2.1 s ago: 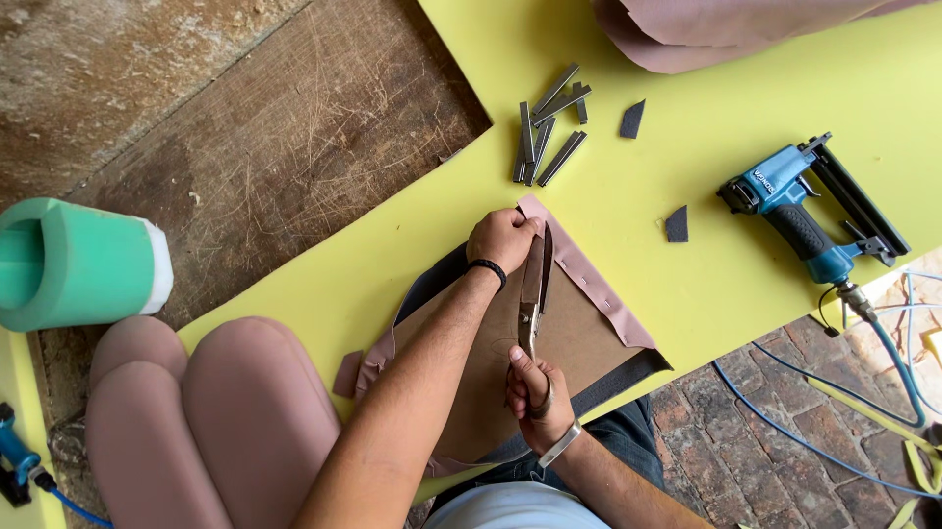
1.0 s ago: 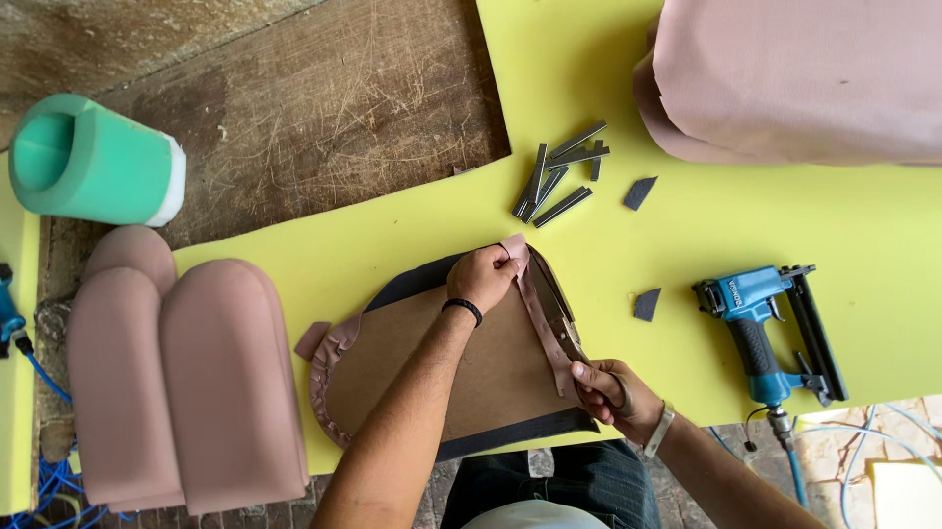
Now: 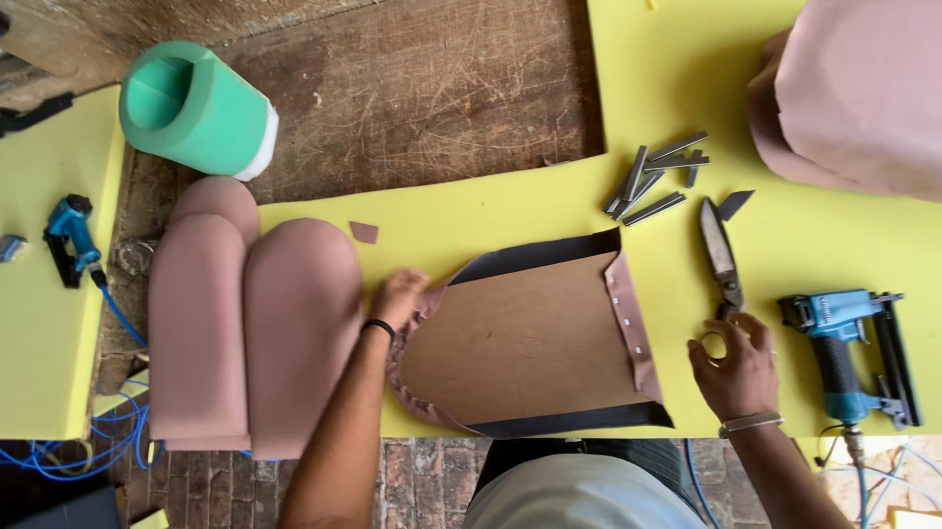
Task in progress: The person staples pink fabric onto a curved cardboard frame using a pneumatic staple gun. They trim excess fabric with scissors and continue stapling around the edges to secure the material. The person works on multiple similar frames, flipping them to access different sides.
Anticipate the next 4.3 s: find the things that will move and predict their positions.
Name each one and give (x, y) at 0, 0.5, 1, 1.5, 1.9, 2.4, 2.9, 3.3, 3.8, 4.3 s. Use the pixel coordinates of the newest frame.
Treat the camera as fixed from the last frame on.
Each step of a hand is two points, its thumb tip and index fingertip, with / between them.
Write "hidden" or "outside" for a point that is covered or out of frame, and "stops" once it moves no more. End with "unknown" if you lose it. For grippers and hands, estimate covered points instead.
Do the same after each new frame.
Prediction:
arched board with pink fabric cover: (530, 338) (548, 331) (584, 362) (577, 369) (579, 373) (571, 362) (510, 333) stops
blue pneumatic staple gun: (842, 348) (842, 348) (842, 348) (842, 348) (842, 348) (842, 348) (842, 348) (850, 329) (680, 268) (683, 264)
left hand: (417, 283)/(402, 269) (442, 395)/(498, 340) (691, 254)/(718, 264) (706, 282)/(699, 294) (716, 283)/(697, 300) (702, 273)/(725, 254) (589, 227)/(587, 210) (581, 233)/(585, 217) (577, 237)/(571, 216) (576, 245)/(576, 219)
right hand: (685, 346)/(707, 323) (659, 261)/(661, 241) (675, 311)/(719, 299) (698, 292)/(696, 323) (705, 303)/(694, 325) (685, 285)/(667, 293) (756, 308)/(788, 305) (803, 358)/(868, 354) (625, 308)/(633, 305) (634, 311)/(633, 296)

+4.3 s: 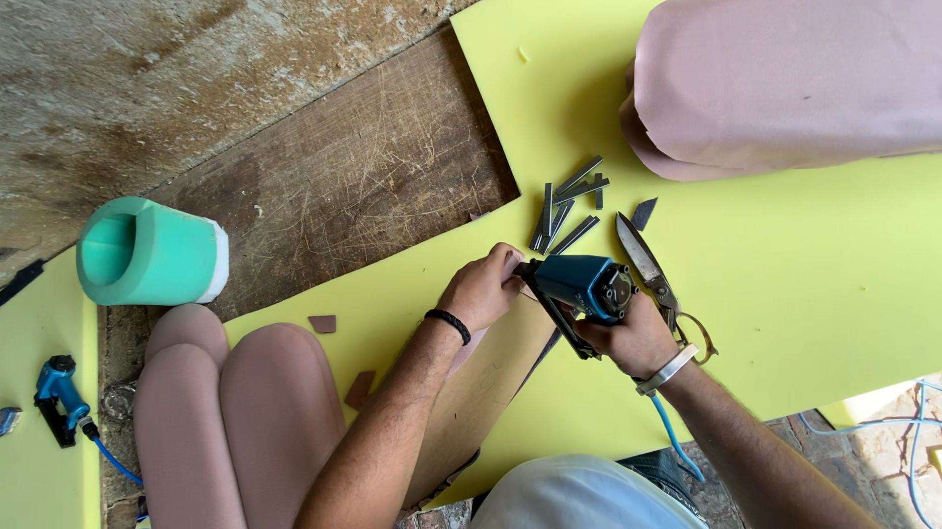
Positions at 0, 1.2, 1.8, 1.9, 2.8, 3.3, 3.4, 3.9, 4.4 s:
arched board with pink fabric cover: (477, 382) (541, 316) (518, 314) (523, 312) (537, 303) (549, 299) (551, 298) (558, 311) (562, 323)
blue pneumatic staple gun: (581, 289) (721, 338) (721, 338) (721, 338) (721, 338) (721, 338) (721, 338) (815, 295) (826, 280)
left hand: (519, 281)/(513, 257) (366, 354)/(395, 318) (427, 358)/(448, 331) (434, 356)/(455, 332) (429, 360)/(424, 343) (428, 341)/(465, 350) (439, 349)/(469, 343) (470, 384)/(467, 344) (478, 397)/(467, 353)
right hand: (581, 330)/(579, 315) (604, 266)/(598, 219) (423, 355)/(408, 338) (420, 341)/(412, 335) (433, 331)/(455, 369) (436, 358)/(459, 380) (442, 366)/(462, 386) (784, 304)/(862, 273) (793, 278)/(836, 284)

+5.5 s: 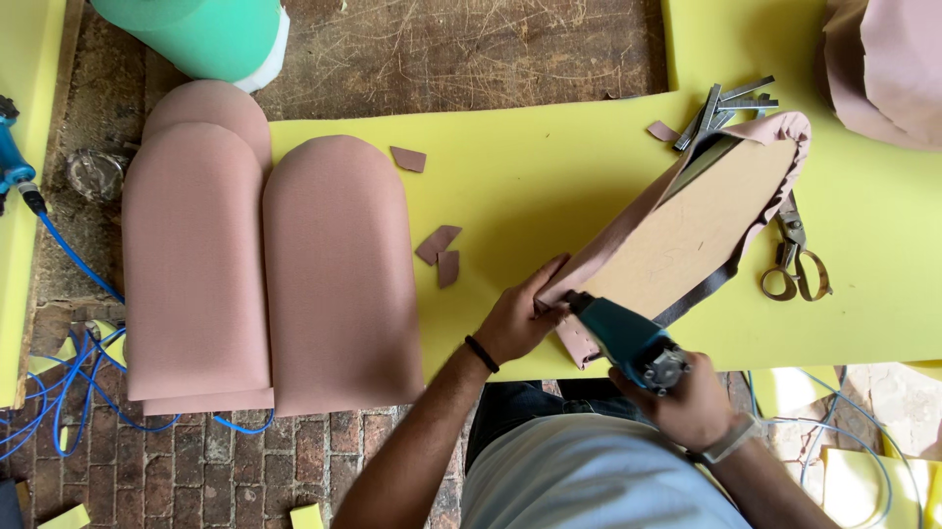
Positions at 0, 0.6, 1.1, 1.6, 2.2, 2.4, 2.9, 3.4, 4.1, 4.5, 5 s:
arched board with pink fabric cover: (680, 235) (683, 267) (593, 257) (580, 257) (562, 267) (565, 269) (559, 267) (560, 263) (569, 253) stops
blue pneumatic staple gun: (627, 341) (829, 310) (809, 275) (739, 216) (791, 141) (748, 147) (764, 128) (741, 125) (707, 216) (746, 172) (728, 173)
left hand: (567, 309)/(562, 253) (707, 260)/(689, 202) (605, 241)/(585, 174) (618, 104)/(635, 84) (603, 170)/(591, 108) (605, 180)/(594, 105) (589, 180)/(583, 109) (590, 175)/(588, 104) (576, 170)/(575, 133) (586, 201)/(578, 128) (586, 208)/(584, 126)
right hand: (619, 377)/(630, 372) (741, 341)/(750, 330) (703, 318)/(715, 309) (666, 268)/(675, 256) (693, 213)/(701, 181) (668, 221)/(674, 203) (671, 206)/(678, 184) (665, 199)/(672, 185) (643, 272)/(643, 246) (677, 231)/(682, 199) (661, 233)/(665, 202)

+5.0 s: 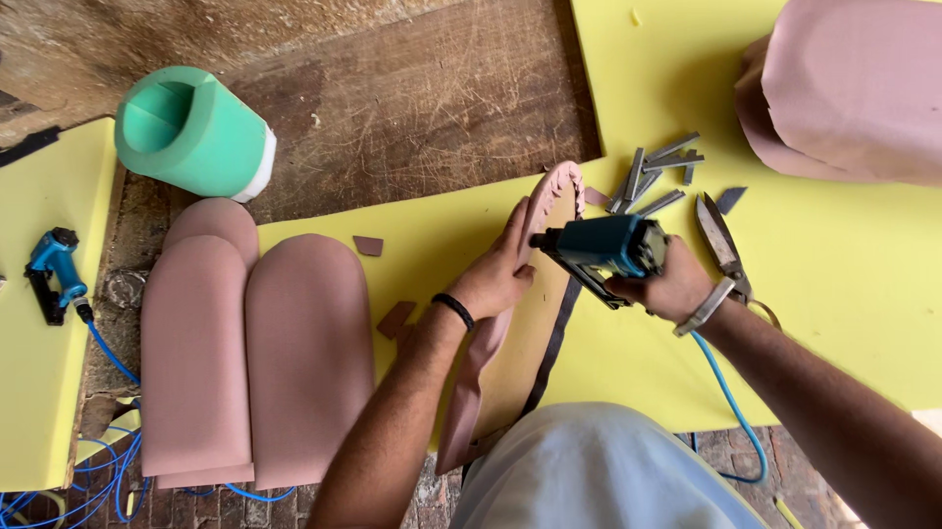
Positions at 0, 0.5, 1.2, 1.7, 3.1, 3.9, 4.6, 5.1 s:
arched board with pink fabric cover: (521, 320) (521, 315) (521, 310) (523, 308) (519, 298) (522, 289) (513, 302) (510, 296)
blue pneumatic staple gun: (603, 250) (576, 344) (582, 285) (567, 347) (548, 393) (520, 420) (522, 434) (663, 323)
left hand: (534, 272)/(520, 198) (487, 289)/(495, 246) (518, 300)/(500, 226) (464, 327)/(487, 284) (458, 370)/(461, 307) (481, 382)/(455, 307) (433, 356)/(463, 317) (472, 361)/(466, 314)
right hand: (608, 291)/(611, 259) (591, 368)/(596, 353) (593, 313)/(596, 285) (580, 373)/(585, 359) (565, 401)/(570, 388) (537, 417)/(539, 394) (554, 445)/(561, 432) (644, 352)/(664, 294)

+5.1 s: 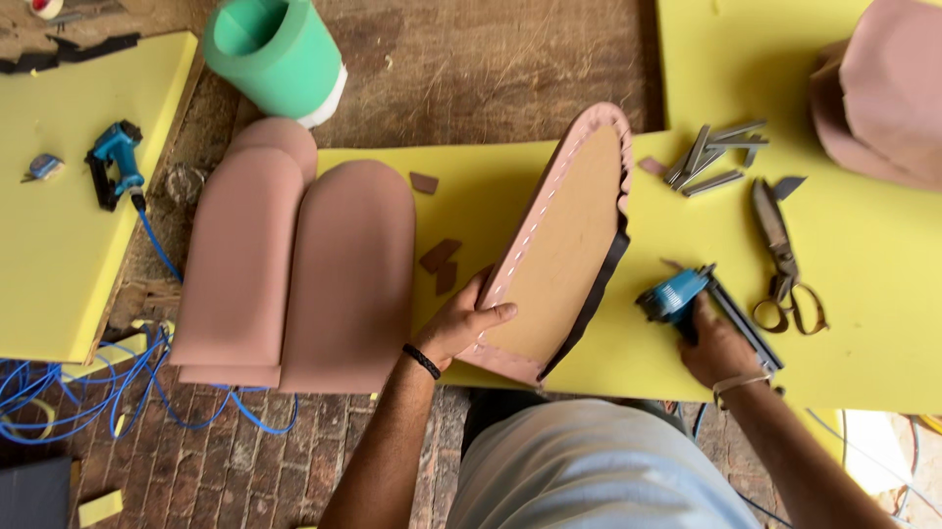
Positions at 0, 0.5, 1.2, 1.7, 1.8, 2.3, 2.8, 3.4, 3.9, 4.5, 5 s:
arched board with pink fabric cover: (556, 253) (542, 168) (567, 258) (547, 266) (535, 267) (521, 270) (518, 269) (517, 270) (517, 264) (523, 252) (528, 251)
blue pneumatic staple gun: (699, 309) (699, 305) (699, 305) (699, 305) (699, 305) (699, 305) (689, 234) (602, 130) (598, 175) (577, 234) (581, 209)
left hand: (511, 306)/(508, 267) (504, 286)/(504, 283) (569, 254)/(553, 209) (567, 163)/(565, 136) (566, 180)/(553, 140) (533, 195)/(524, 136) (530, 196)/(519, 136) (530, 201)/(518, 139) (534, 225)/(517, 162) (513, 244)/(501, 185) (519, 250)/(506, 180)
right hand: (670, 343)/(698, 289) (632, 290)/(622, 266) (633, 148)/(644, 128) (608, 157)/(581, 167) (594, 160)/(570, 168) (634, 292)/(661, 282) (662, 281)/(674, 255) (594, 187)/(604, 174) (591, 230)/(596, 211) (580, 274)/(584, 259) (582, 244)/(590, 228)

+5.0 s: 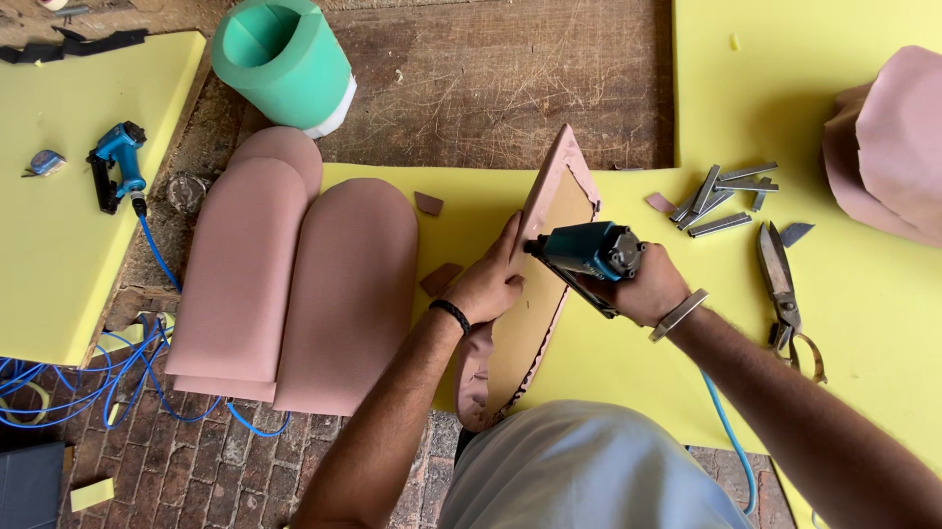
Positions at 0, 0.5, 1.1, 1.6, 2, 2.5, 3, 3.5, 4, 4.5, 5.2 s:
arched board with pink fabric cover: (530, 282) (538, 270) (560, 220) (548, 205) (559, 207) (550, 215) (553, 207) (555, 208) (558, 227) stops
blue pneumatic staple gun: (586, 254) (627, 293) (657, 321) (657, 321) (657, 321) (660, 309) (547, 312) (556, 301) (605, 273) (592, 269) (581, 272)
left hand: (521, 280)/(512, 210) (527, 279)/(520, 202) (510, 322)/(495, 255) (506, 298)/(481, 257) (505, 296)/(486, 263) (503, 288)/(477, 249) (505, 292)/(481, 255) (507, 294)/(481, 254) (493, 233)/(514, 209) (525, 260)/(515, 197) (528, 286)/(513, 199)
right hand: (585, 283)/(593, 265) (616, 316)/(632, 287) (510, 282)/(513, 290) (517, 281)/(509, 274) (513, 289)/(511, 294) (655, 348)/(676, 304) (558, 344)/(567, 332) (564, 329)/(573, 319) (602, 308)/(610, 296) (594, 301)/(598, 283) (582, 297)/(588, 283)

